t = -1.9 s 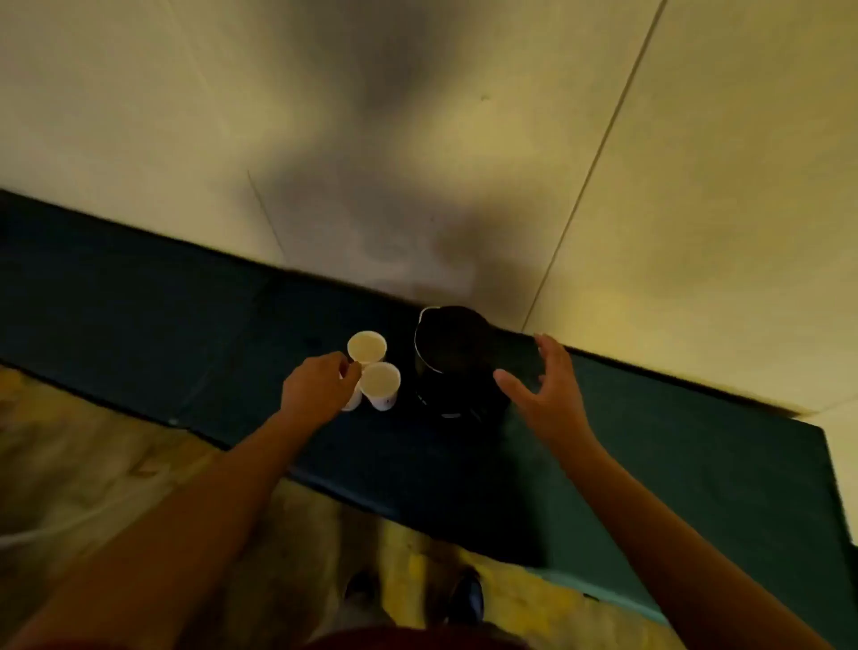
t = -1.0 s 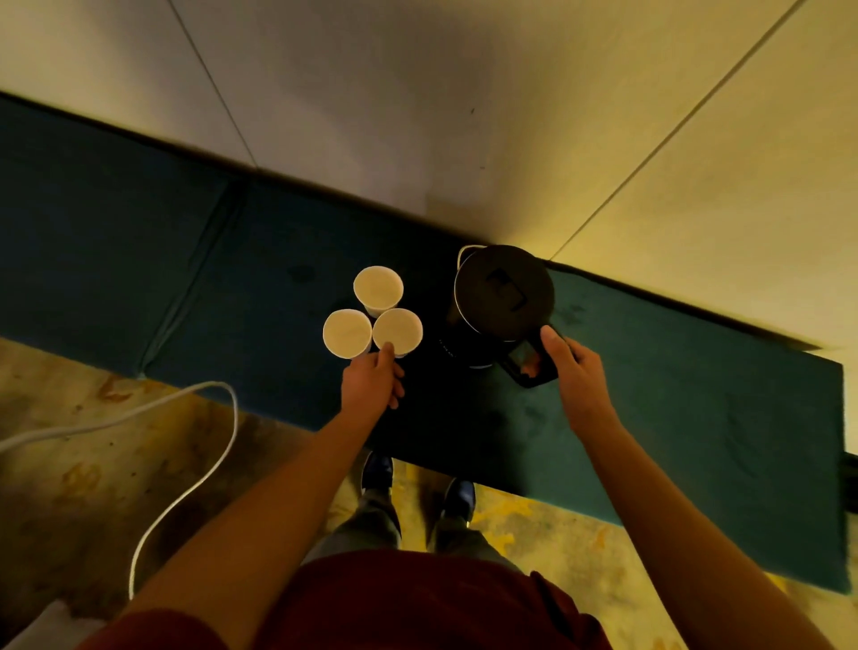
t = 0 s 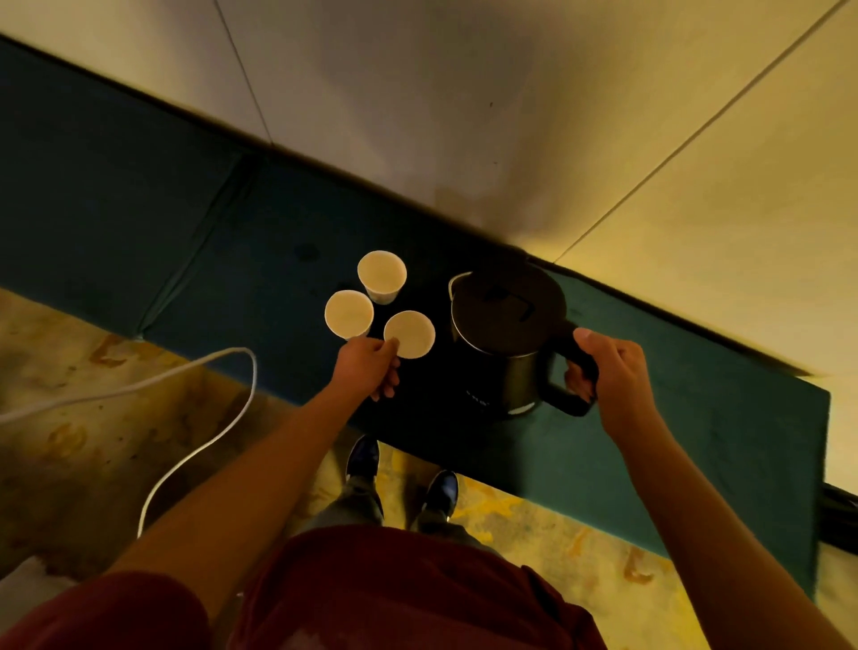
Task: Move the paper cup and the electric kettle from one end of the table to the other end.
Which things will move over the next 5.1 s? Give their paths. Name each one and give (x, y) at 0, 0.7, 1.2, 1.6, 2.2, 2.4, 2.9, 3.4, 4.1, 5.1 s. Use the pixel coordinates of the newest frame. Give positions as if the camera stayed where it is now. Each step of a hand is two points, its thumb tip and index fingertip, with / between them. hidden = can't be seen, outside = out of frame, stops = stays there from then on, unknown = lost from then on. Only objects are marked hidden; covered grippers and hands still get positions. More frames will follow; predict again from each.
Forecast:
black electric kettle: (509, 335) (489, 373) (493, 364) (493, 364) (482, 370) (449, 397) (279, 550) outside outside outside
white paper cup: (382, 276) (382, 276) (382, 276) (376, 276) (358, 296) (309, 320) (103, 564) outside outside outside
white paper cup: (349, 315) (349, 315) (344, 311) (340, 308) (316, 320) (281, 388) (160, 619) outside outside hidden
white paper cup: (409, 335) (403, 350) (402, 348) (397, 339) (377, 341) (340, 365) (179, 582) outside outside outside
left hand: (394, 344)/(395, 369) (386, 358)/(389, 384) (390, 338)/(376, 292) (387, 318)/(387, 285) (360, 325)/(363, 313) (322, 351)/(322, 337) (142, 590)/(135, 560) outside outside outside
right hand: (577, 333)/(577, 378) (553, 374)/(560, 417) (558, 368)/(559, 408) (560, 369)/(562, 411) (555, 380)/(553, 421) (524, 401)/(534, 440) (341, 526)/(377, 522) outside outside outside

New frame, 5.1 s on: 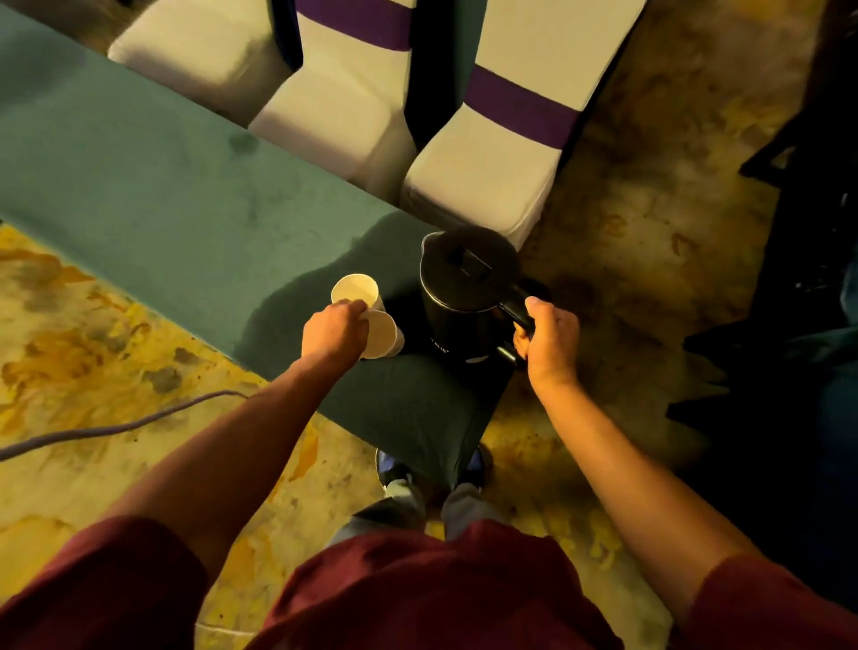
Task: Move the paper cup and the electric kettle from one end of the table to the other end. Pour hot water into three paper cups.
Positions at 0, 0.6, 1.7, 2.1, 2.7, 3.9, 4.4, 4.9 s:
black electric kettle: (471, 291) (484, 306) (486, 309) (486, 309) (482, 308) (462, 406) (453, 405) (451, 409)
white paper cup: hidden (364, 352) (321, 345) stops
white paper cup: (379, 335) (394, 331) (389, 362) (372, 355) (383, 358) stops
left hand: (359, 318)/(362, 310) (373, 312)/(358, 291) (310, 339)/(312, 346) (312, 322)/(291, 289) (371, 372)/(374, 400) (370, 370)/(374, 394) stops
right hand: (523, 301)/(512, 327) (541, 323)/(525, 343) (378, 387)/(394, 372) (405, 370)/(427, 323) (522, 322)/(517, 346) (502, 393)/(513, 416) (483, 387)/(494, 407) (484, 387)/(491, 419)

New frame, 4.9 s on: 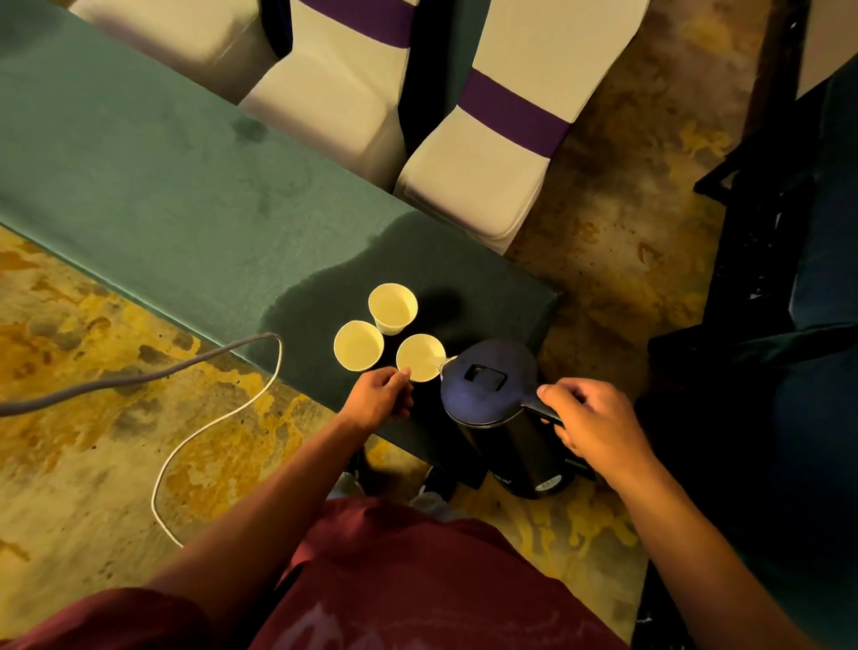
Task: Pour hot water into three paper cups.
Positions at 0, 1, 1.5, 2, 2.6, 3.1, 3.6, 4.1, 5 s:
black electric kettle: (501, 410) (506, 407) (507, 398) (545, 354) (493, 310) (476, 304) stops
left hand: (408, 368)/(411, 391) (407, 368)/(416, 389) (401, 369)/(415, 395) (353, 308)/(350, 293) (372, 289)/(377, 288) (374, 281)/(375, 271) stops
right hand: (541, 389)/(551, 419) (552, 390)/(565, 422) (569, 391)/(568, 406) (623, 341)/(630, 367) (546, 285)/(545, 306) (515, 271)/(517, 293) (506, 269)/(518, 295) stops

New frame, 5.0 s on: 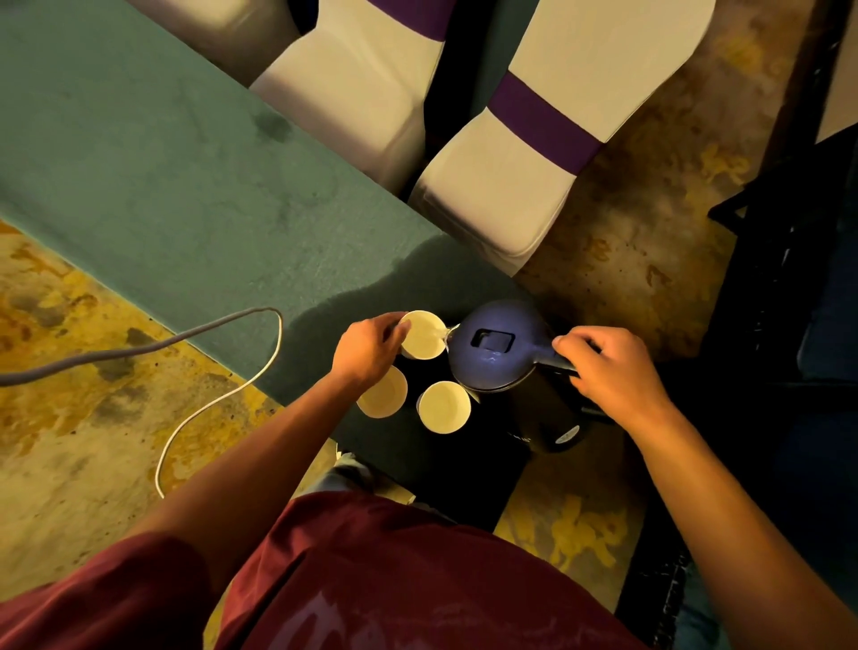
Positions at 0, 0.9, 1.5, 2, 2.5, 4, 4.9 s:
black electric kettle: (511, 369) (553, 421) (494, 549) (410, 530) (396, 534) (389, 532) (418, 513)
white paper cup: (382, 393) (383, 391) (369, 415) (362, 408) (366, 415) (367, 412) (370, 403)
left hand: (406, 320)/(405, 309) (380, 369)/(379, 357) (349, 405)/(364, 387) (342, 398)/(358, 384) (349, 401)/(365, 384) (351, 396)/(367, 381) (352, 386)/(372, 379)
right hand: (558, 340)/(567, 368) (642, 432)/(637, 444) (574, 562)/(573, 597) (472, 538)/(461, 573) (447, 525)/(442, 566) (426, 498)/(419, 534) (505, 549)/(487, 607)

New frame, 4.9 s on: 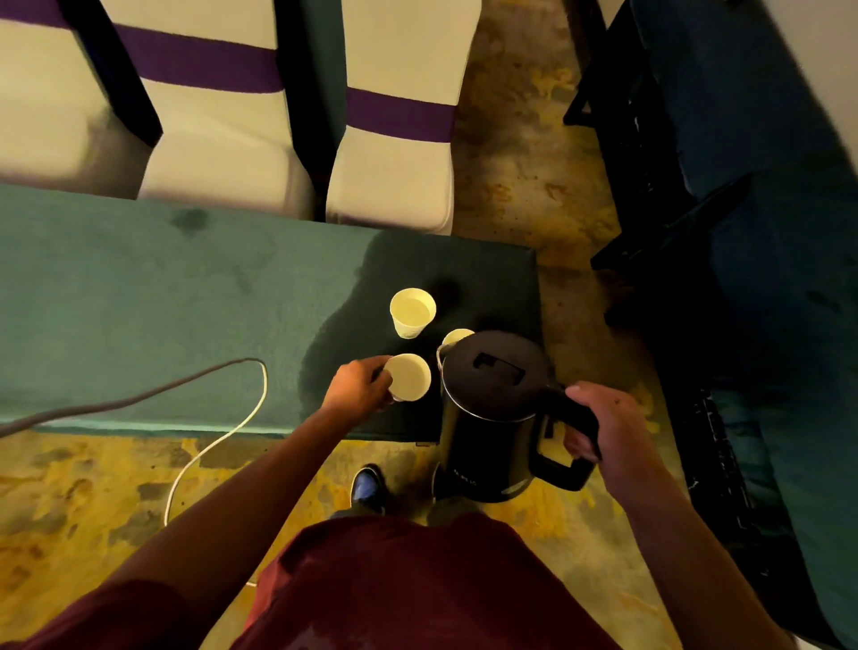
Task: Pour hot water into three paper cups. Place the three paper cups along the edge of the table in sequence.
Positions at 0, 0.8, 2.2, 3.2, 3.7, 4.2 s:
black electric kettle: (495, 409) (567, 293) (520, 276) stops
white paper cup: (406, 378) (410, 359) stops
left hand: (385, 372)/(396, 361) (388, 358)/(393, 348) (376, 349)/(385, 361) (360, 372)/(375, 354) (375, 365)/(390, 356) (375, 373)/(388, 367)
right hand: (567, 387)/(579, 429) (616, 278)/(623, 300) (572, 270)/(572, 274) (421, 378)/(433, 358) (418, 359)/(422, 344) (423, 355)/(418, 340)

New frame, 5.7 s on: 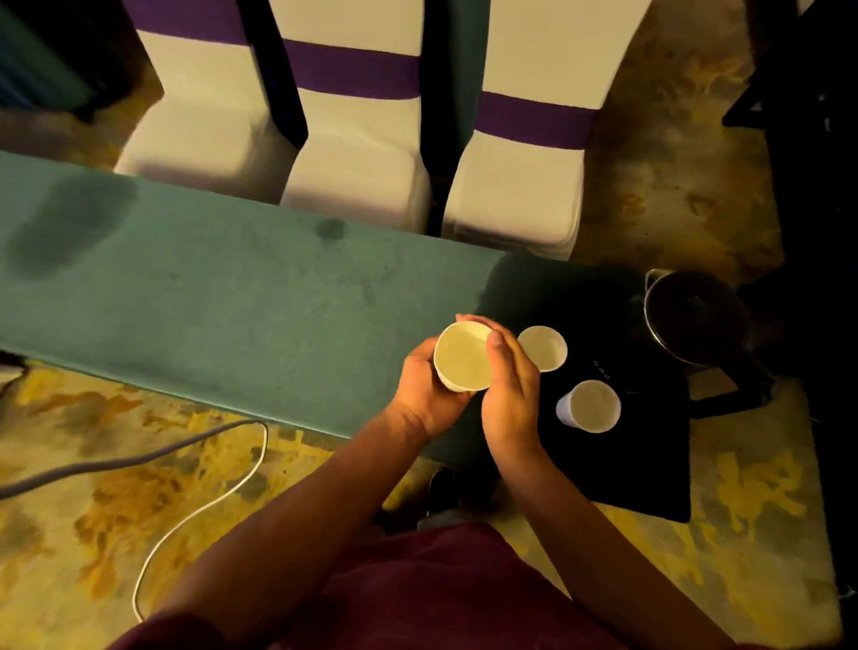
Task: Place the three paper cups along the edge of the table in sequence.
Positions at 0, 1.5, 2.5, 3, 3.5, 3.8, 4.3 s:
white paper cup: (465, 357) (332, 256) (331, 267) stops
left hand: (455, 340)/(475, 340) (300, 258)/(315, 259) (254, 230)/(267, 224) (379, 313)/(395, 316) (500, 394)/(515, 410) (525, 409)/(538, 425) (543, 408)/(552, 419)
right hand: (493, 336)/(467, 324) (348, 248)/(335, 238) (386, 250)/(378, 240) (532, 352)/(512, 333) (659, 443)/(650, 426) (620, 406)/(604, 393) (611, 391)/(595, 378)

